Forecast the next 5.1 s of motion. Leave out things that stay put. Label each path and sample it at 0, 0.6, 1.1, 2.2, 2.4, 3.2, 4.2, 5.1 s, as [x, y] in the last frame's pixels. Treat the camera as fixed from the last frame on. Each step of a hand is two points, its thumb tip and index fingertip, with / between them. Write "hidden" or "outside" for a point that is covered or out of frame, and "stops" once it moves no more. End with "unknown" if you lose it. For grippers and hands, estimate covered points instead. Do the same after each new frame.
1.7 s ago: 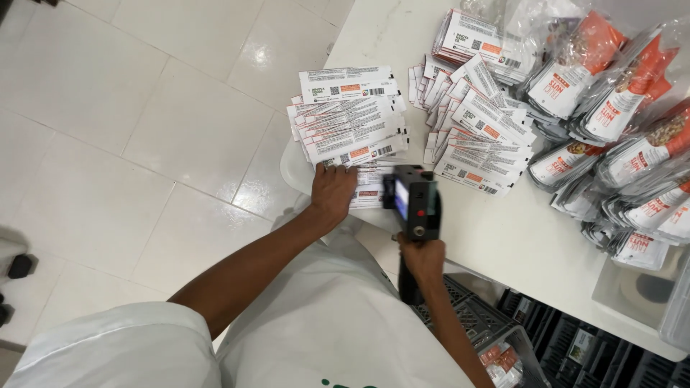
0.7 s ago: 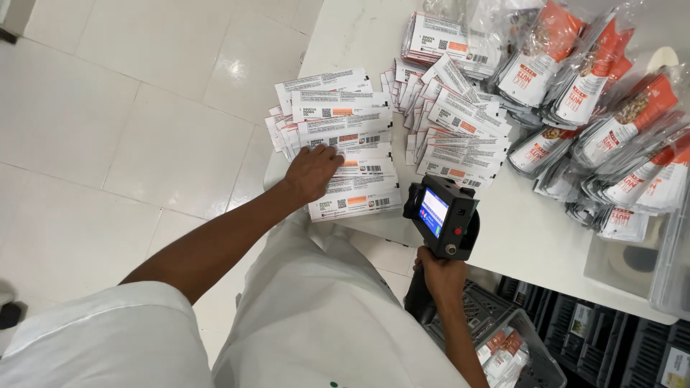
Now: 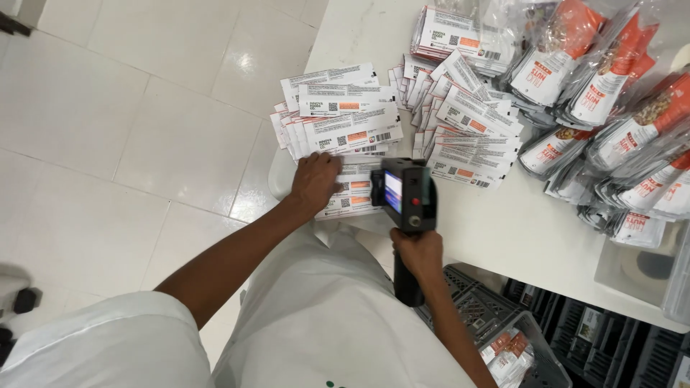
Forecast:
black handheld inkjet printer: [408, 207] [417, 202] [433, 205] [434, 212] [445, 217] [441, 227] [394, 212] [418, 217]
white pouch with orange patch: [356, 198] [347, 145] hidden hidden hidden hidden hidden hidden
white pouch with orange patch: hidden [353, 198] [354, 152] hidden hidden hidden hidden hidden
left hand: [339, 187]/[335, 174] [340, 165]/[339, 147] [329, 159]/[330, 147] [337, 194]/[339, 194] [333, 199]/[332, 187] [328, 124]/[330, 119] [335, 191]/[332, 182] [322, 162]/[325, 145]
right hand: [394, 236]/[396, 243] [396, 232]/[402, 237] [411, 234]/[415, 239] [413, 241]/[416, 247] [421, 246]/[421, 253] [413, 253]/[413, 260] [380, 238]/[384, 243] [396, 241]/[396, 249]

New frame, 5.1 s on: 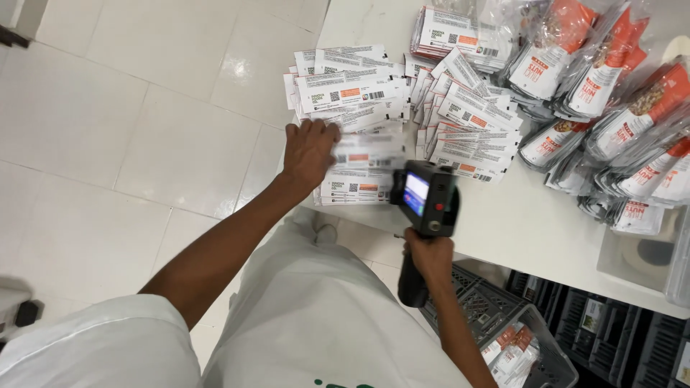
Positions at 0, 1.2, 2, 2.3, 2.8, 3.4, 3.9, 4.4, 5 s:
black handheld inkjet printer: [427, 210] [418, 208] [400, 210] [415, 210] [419, 207] [420, 209] [408, 207] [416, 210] [438, 213]
white pouch with orange patch: hidden hidden hidden hidden hidden hidden [360, 190] [342, 142] hidden
white pouch with orange patch: hidden hidden hidden hidden hidden hidden hidden [360, 191] [345, 125]
left hand: [331, 159]/[333, 142] [328, 164]/[333, 148] [341, 185]/[341, 171] [337, 148]/[335, 135] [343, 190]/[344, 184] [337, 191]/[341, 186] [335, 187]/[339, 181] [342, 181]/[339, 160] [337, 164]/[337, 157]
right hand: [406, 234]/[406, 242] [400, 235]/[401, 244] [388, 240]/[389, 247] [398, 238]/[399, 248] [403, 235]/[407, 242] [403, 235]/[406, 240] [396, 232]/[400, 240] [398, 237]/[401, 244] [413, 239]/[411, 246]

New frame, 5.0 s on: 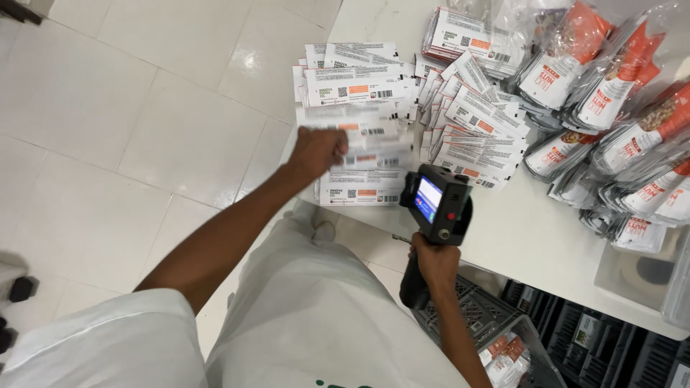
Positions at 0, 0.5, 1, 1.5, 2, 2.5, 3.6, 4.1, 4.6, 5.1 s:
black handheld inkjet printer: [439, 216] [409, 211] [396, 212] [431, 217] [430, 215] [412, 214] [396, 211] [402, 211] [420, 212] [449, 210]
white pouch with orange patch: [351, 122] [341, 98] stops
white pouch with orange patch: hidden hidden [356, 192] [355, 150] [346, 133] hidden hidden hidden hidden hidden
white pouch with orange patch: hidden hidden hidden [364, 190] [364, 187] [340, 136] hidden hidden hidden hidden
white pouch with orange patch: hidden hidden hidden hidden hidden hidden hidden [357, 189] [353, 144] [347, 138]
left hand: [341, 160]/[342, 153] [340, 192]/[345, 183] [341, 189]/[344, 175] [333, 150]/[336, 134] [340, 190]/[343, 186] [339, 190]/[340, 184] [338, 190]/[338, 180] [345, 191]/[344, 175] [335, 165]/[339, 150] [337, 187]/[341, 187]
right hand: [413, 240]/[410, 248] [395, 236]/[398, 244] [386, 240]/[388, 244] [406, 241]/[408, 249] [410, 240]/[410, 248] [398, 239]/[400, 247] [385, 238]/[387, 244] [386, 238]/[388, 244] [398, 236]/[401, 244] [421, 235]/[425, 242]

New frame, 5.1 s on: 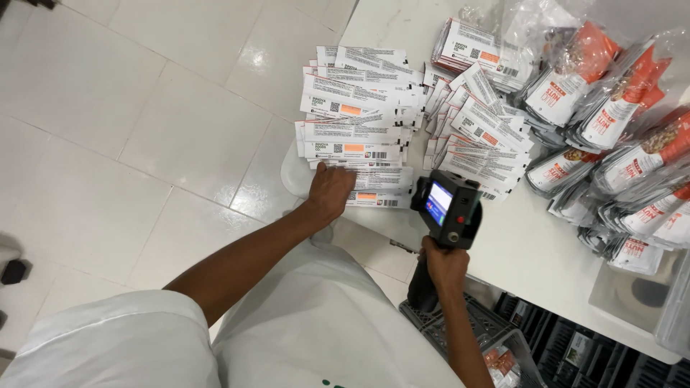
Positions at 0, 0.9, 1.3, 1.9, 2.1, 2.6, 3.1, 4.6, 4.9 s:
black handheld inkjet printer: [450, 220] [446, 224] [397, 216] [395, 217] [431, 219] [405, 215] [392, 216] [442, 222] [402, 212]
white pouch with orange patch: [364, 192] [363, 181] [355, 142] hidden hidden hidden hidden hidden hidden
left hand: [339, 190]/[343, 191] [339, 182]/[339, 179] [335, 192]/[340, 186] [338, 193]/[341, 184] [339, 197]/[339, 194] [337, 190]/[340, 187] [341, 190]/[345, 180] [365, 207]/[381, 166] [344, 185]/[346, 174]
right hand: [421, 243]/[424, 250] [421, 247]/[421, 253] [385, 241]/[387, 246] [383, 244]/[385, 249] [409, 243]/[411, 251] [388, 239]/[391, 246] [382, 243]/[383, 249] [415, 245]/[414, 251] [383, 236]/[384, 243]

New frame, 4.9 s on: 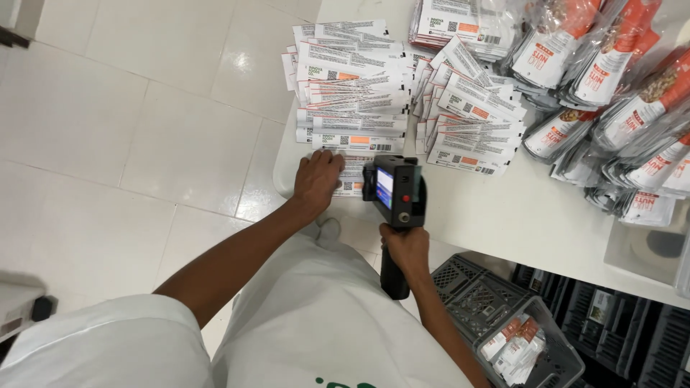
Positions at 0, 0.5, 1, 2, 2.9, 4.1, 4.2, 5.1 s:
black handheld inkjet printer: [398, 203] [437, 207] [436, 204] [420, 202] [397, 197] [442, 207] [431, 204] [424, 200]
white pouch with orange patch: [351, 180] [358, 146] [341, 136] hidden hidden hidden hidden hidden
white pouch with orange patch: hidden hidden hidden hidden hidden [357, 157] [348, 129] hidden
left hand: [338, 182]/[338, 171] [333, 148]/[331, 140] [340, 181]/[340, 178] [329, 154]/[331, 140] [332, 184]/[335, 172] [330, 160]/[330, 161] [323, 136]/[325, 124] [341, 175]/[339, 175]
right hand: [382, 229]/[385, 236] [411, 231]/[413, 239] [412, 230]/[414, 236] [399, 229]/[400, 238] [383, 223]/[388, 230] [413, 233]/[412, 243] [405, 230]/[405, 240] [407, 226]/[405, 235]

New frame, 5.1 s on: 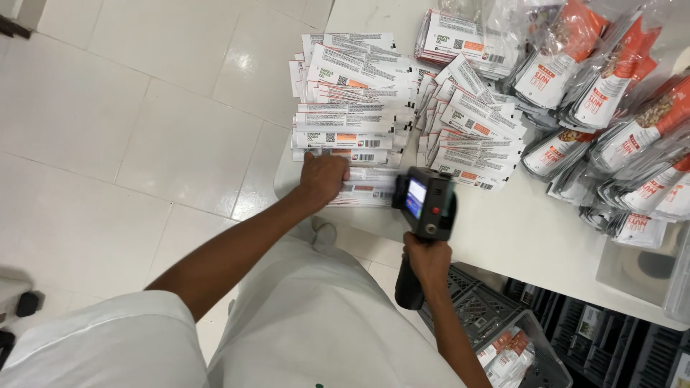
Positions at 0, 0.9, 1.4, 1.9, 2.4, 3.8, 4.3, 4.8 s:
black handheld inkjet printer: [426, 214] [393, 210] [442, 213] [447, 218] [460, 220] [448, 220] [396, 212] [396, 212]
white pouch with orange patch: [357, 182] [344, 145] [344, 145] [348, 142] [365, 151] hidden hidden hidden
left hand: [343, 184]/[341, 184] [338, 190]/[342, 177] [337, 190]/[341, 180] [314, 151]/[315, 142] [334, 162]/[337, 150] [340, 183]/[342, 178] [338, 189]/[338, 184] [340, 193]/[343, 175]
right hand: [408, 239]/[406, 248] [378, 238]/[380, 243] [416, 240]/[416, 247] [419, 244]/[419, 250] [428, 244]/[428, 251] [417, 245]/[417, 251] [383, 239]/[388, 241] [382, 239]/[385, 245]

